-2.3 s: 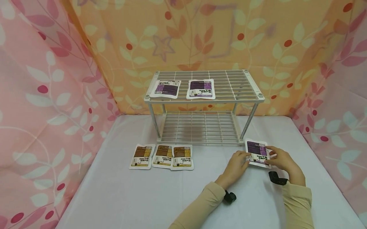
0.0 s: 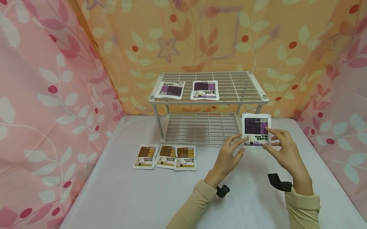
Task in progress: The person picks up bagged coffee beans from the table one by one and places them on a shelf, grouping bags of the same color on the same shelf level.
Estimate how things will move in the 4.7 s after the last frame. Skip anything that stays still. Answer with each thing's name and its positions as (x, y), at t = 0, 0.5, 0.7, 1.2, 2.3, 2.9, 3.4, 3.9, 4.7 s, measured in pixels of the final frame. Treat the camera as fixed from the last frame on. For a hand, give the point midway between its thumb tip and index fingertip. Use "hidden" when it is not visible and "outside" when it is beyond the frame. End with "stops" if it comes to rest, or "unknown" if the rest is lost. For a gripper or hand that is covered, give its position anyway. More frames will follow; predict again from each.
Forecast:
purple and white coffee bag: (256, 130) (254, 121) (253, 118) (249, 108) (243, 93) (243, 90) stops
left hand: (246, 144) (243, 137) (241, 134) (238, 124) (237, 105) (241, 99) (243, 98) (243, 100) (233, 112)
right hand: (265, 138) (262, 133) (261, 131) (257, 123) (251, 105) (253, 98) (252, 95) (251, 96) (244, 105)

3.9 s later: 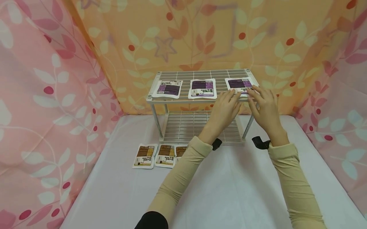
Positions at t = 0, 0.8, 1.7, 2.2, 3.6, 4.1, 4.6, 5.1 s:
brown and yellow coffee bag: (180, 152) (180, 152) (180, 152) (180, 152) (180, 152) (185, 160) (186, 161) (188, 159)
left hand: (241, 98) (231, 111) (217, 126) (208, 132) (180, 151) (179, 154) (180, 156) (183, 155)
right hand: (248, 94) (242, 103) (222, 123) (210, 132) (192, 154) (191, 157) (191, 158) (194, 157)

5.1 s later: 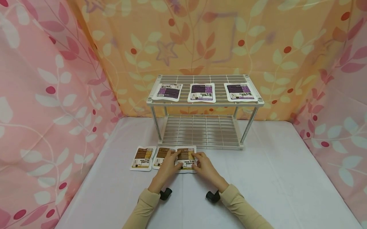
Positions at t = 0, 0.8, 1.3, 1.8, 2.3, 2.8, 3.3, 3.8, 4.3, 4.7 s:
brown and yellow coffee bag: (186, 159) (193, 153) (200, 148) (207, 145) (215, 142) (221, 140) (222, 137) (224, 136) stops
left hand: (181, 158) (189, 156) (194, 153) (201, 150) (209, 148) (215, 146) (218, 144) (219, 142) stops
right hand: (192, 160) (200, 156) (205, 152) (212, 149) (221, 148) (228, 146) (229, 143) (229, 141) stops

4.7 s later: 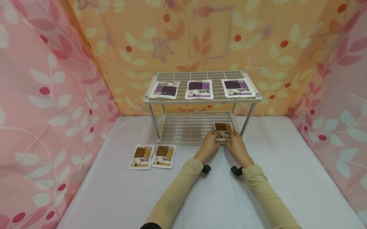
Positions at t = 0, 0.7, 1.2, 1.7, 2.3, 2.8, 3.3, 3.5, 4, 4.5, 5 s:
brown and yellow coffee bag: (164, 156) (164, 156) (164, 156) (164, 156) (164, 156) (166, 156) (166, 156) (167, 156) (169, 157) (173, 156) (176, 155)
left hand: (220, 137) (213, 139) (203, 142) (194, 146) (180, 149) (171, 151) (169, 153) (169, 153) (170, 154) (170, 156) (173, 156)
right hand: (228, 135) (218, 136) (209, 139) (200, 144) (191, 151) (182, 154) (175, 157) (174, 158) (174, 160) (176, 162) (180, 161)

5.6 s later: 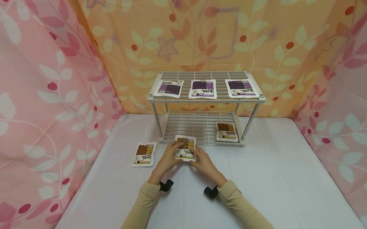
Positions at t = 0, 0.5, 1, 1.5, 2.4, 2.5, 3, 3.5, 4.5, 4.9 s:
brown and yellow coffee bag: (185, 148) (192, 144) (197, 140) (199, 137) (200, 134) stops
left hand: (182, 152) (189, 149) (193, 143) (196, 140) (199, 136) unknown
right hand: (189, 156) (197, 152) (201, 148) (203, 144) (203, 140) (203, 140) (202, 139) (198, 141) (185, 148) (180, 151)

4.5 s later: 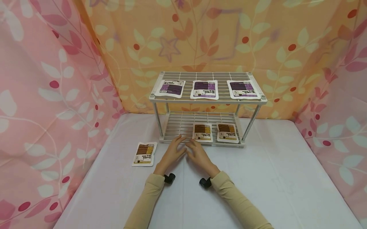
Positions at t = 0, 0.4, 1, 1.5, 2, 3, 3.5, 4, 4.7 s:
brown and yellow coffee bag: (144, 154) (144, 154) (144, 154) (144, 154) (147, 153) (149, 153) (152, 154) (157, 153) (167, 152)
left hand: (185, 143) (179, 146) (170, 148) (159, 151) (148, 153) (144, 155) (147, 155) (151, 156) (162, 156)
right hand: (185, 149) (180, 152) (174, 155) (169, 157) (164, 159) (154, 164) (155, 164) (161, 163) (171, 162)

